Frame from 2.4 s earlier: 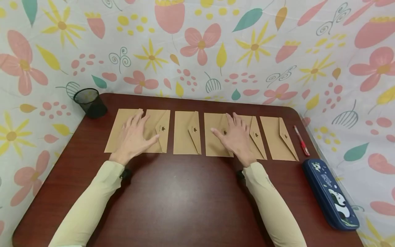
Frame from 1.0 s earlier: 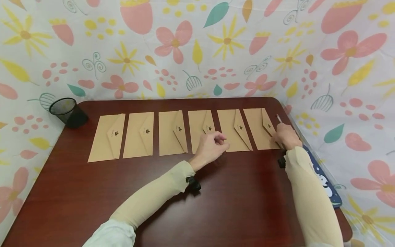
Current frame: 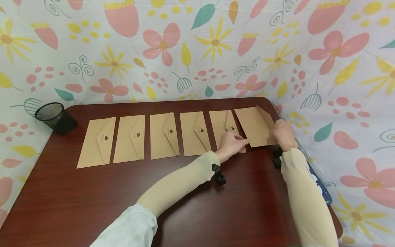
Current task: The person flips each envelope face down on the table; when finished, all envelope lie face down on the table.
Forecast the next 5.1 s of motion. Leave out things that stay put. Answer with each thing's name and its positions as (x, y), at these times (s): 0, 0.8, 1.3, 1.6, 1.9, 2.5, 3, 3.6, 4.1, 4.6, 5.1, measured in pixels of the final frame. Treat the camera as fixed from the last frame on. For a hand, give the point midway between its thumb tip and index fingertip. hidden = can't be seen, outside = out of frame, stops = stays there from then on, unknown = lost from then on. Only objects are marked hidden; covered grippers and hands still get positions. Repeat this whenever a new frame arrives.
brown paper envelope: (255, 126) (253, 124) (250, 122) (253, 119) (253, 119) (246, 111) (245, 112) (255, 122) (255, 128) stops
left hand: (253, 141) (255, 134) (253, 133) (253, 135) (255, 136) (263, 120) (257, 126) (258, 137) (257, 139) (257, 136) (253, 137)
right hand: (281, 133) (280, 133) (273, 130) (273, 128) (272, 126) (263, 127) (258, 131) (271, 128) (273, 133) (271, 134) (264, 129)

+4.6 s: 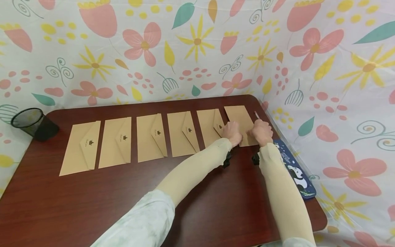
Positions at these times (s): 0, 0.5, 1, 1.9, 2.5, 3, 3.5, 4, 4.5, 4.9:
brown paper envelope: (214, 129) (214, 129) (214, 129) (214, 130) (216, 126) (214, 124) (215, 123) (221, 120) (217, 120) (207, 117)
left hand: (244, 134) (240, 134) (216, 138) (210, 145) (217, 138) (216, 133) (216, 134) (220, 135) (229, 125) (224, 127)
right hand: (259, 131) (250, 126) (233, 141) (237, 141) (241, 138) (237, 134) (234, 133) (238, 129) (230, 129) (221, 132)

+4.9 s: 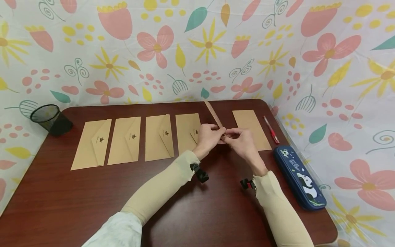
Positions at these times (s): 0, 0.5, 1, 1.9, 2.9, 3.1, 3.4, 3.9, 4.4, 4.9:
brown paper envelope: (215, 119) (222, 123) (221, 128) (222, 132) stops
left hand: (232, 130) (226, 132) (220, 139) (221, 142) (202, 136) (197, 138) (192, 139) stops
right hand: (229, 136) (236, 133) (238, 136) (239, 141) (211, 143) (208, 148) (208, 149) (212, 147) (214, 145) (216, 144)

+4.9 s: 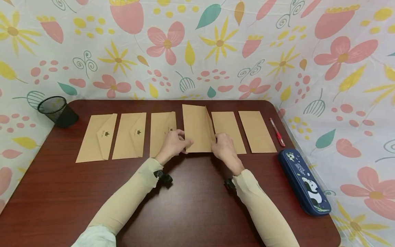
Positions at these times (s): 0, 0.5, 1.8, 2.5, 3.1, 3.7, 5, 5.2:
brown paper envelope: (198, 129) (196, 125) (197, 120) (199, 123) (198, 126) (197, 132) stops
left hand: (196, 137) (196, 135) (209, 128) (201, 132) (196, 133) (194, 141) (193, 137) (188, 137)
right hand: (221, 144) (216, 135) (208, 135) (207, 136) (213, 135) (213, 137) (202, 138) (195, 139)

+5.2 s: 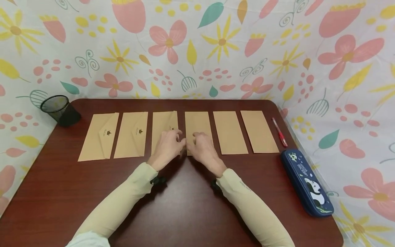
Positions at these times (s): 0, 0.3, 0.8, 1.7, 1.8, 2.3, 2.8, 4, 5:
brown paper envelope: (165, 133) (165, 133) (165, 133) (164, 131) (165, 130) (165, 128) (164, 127) (167, 125) (164, 123)
left hand: (190, 137) (176, 137) (167, 138) (159, 139) (159, 138) (162, 135) (160, 134) (165, 136) (166, 128)
right hand: (197, 139) (186, 142) (178, 147) (188, 143) (187, 142) (188, 136) (184, 134) (182, 134) (168, 136)

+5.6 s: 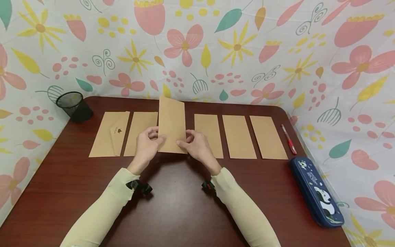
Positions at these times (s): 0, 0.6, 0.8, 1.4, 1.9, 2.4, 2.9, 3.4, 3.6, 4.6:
brown paper envelope: (172, 126) (172, 128) (173, 131) (175, 134) stops
left hand: (170, 132) (168, 135) (169, 137) (169, 144) (169, 145) (165, 131) (149, 130) (143, 132) (141, 132) (139, 133)
right hand: (188, 137) (190, 137) (191, 138) (193, 147) (192, 146) (179, 138) (157, 144) (157, 146) (157, 147) (164, 138)

